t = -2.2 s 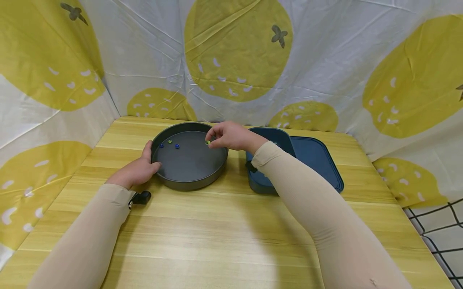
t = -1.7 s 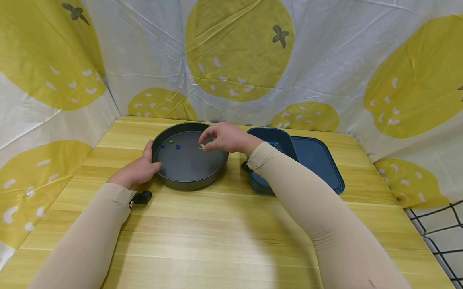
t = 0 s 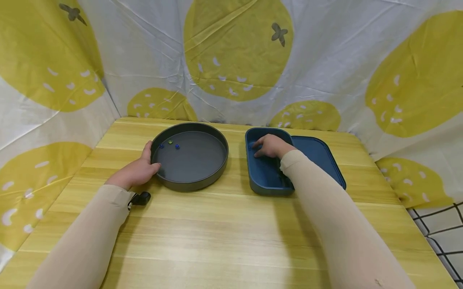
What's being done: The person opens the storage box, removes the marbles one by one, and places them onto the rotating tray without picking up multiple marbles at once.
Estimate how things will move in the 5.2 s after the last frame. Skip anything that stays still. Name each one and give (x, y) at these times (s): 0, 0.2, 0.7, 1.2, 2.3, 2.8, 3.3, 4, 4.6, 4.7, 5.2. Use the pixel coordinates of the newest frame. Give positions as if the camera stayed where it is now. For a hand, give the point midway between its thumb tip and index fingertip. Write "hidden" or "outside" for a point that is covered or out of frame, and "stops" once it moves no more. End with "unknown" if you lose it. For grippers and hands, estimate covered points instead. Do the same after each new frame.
blue glass marble: hidden hidden hidden (252, 155) (252, 145) (238, 137) (213, 140) (166, 150) stops
right hand: (258, 152) (256, 154) (255, 154) (254, 157) (256, 145) (241, 139) (217, 141) (204, 146) (248, 137) (255, 138) (265, 144)

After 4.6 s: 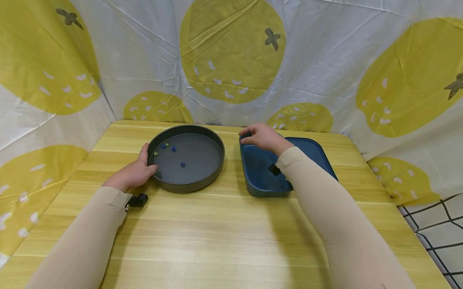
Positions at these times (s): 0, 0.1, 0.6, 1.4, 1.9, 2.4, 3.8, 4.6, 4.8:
right hand: (244, 138) (250, 139) (260, 145) (258, 151) (255, 155) (252, 156) (250, 156) (250, 154) (250, 150)

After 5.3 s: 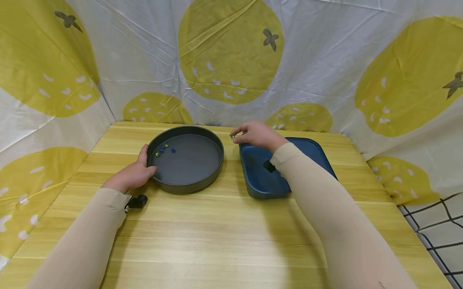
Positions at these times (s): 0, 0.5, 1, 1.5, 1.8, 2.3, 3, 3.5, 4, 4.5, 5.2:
clear greenish glass marble: (233, 136) (206, 143) (157, 160) stops
right hand: (236, 139) (210, 144) (240, 139) (259, 144) (259, 145) (260, 144) (260, 147) (261, 146) (257, 159) (250, 162) (250, 161)

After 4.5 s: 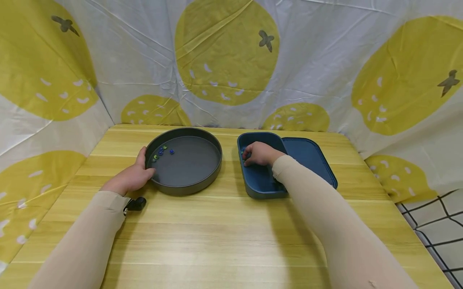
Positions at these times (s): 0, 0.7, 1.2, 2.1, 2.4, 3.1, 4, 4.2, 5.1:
green glass marble: (245, 157) (244, 158) (245, 150) (210, 141) (196, 148) (159, 168) (159, 168) (159, 168) hidden
right hand: (249, 163) (248, 161) (251, 151) (219, 141) (203, 148) (253, 146) (257, 152) stops

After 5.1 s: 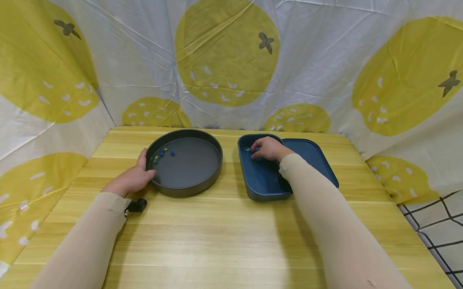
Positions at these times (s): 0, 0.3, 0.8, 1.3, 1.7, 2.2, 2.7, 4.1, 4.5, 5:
dark blue glass marble: hidden hidden hidden hidden (245, 159) (244, 158) (245, 148) (165, 178) (165, 178) hidden
right hand: (256, 155) (256, 156) (251, 158) (250, 160) (249, 163) (248, 161) (250, 148) (252, 151) (255, 156) (253, 156)

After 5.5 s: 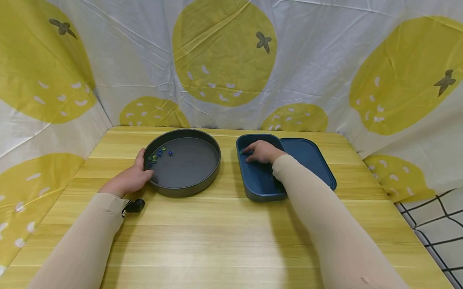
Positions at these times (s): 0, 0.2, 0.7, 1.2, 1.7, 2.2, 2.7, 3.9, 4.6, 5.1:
pale green glass marble: hidden hidden (243, 160) (243, 152) (213, 147) (152, 163) stops
blue and white glass marble: hidden hidden hidden hidden hidden hidden hidden (243, 160) (244, 156) (223, 142)
right hand: (249, 157) (248, 158) (247, 163) (247, 154) (217, 149) (225, 144) (255, 153) (247, 162) (248, 158) (226, 144)

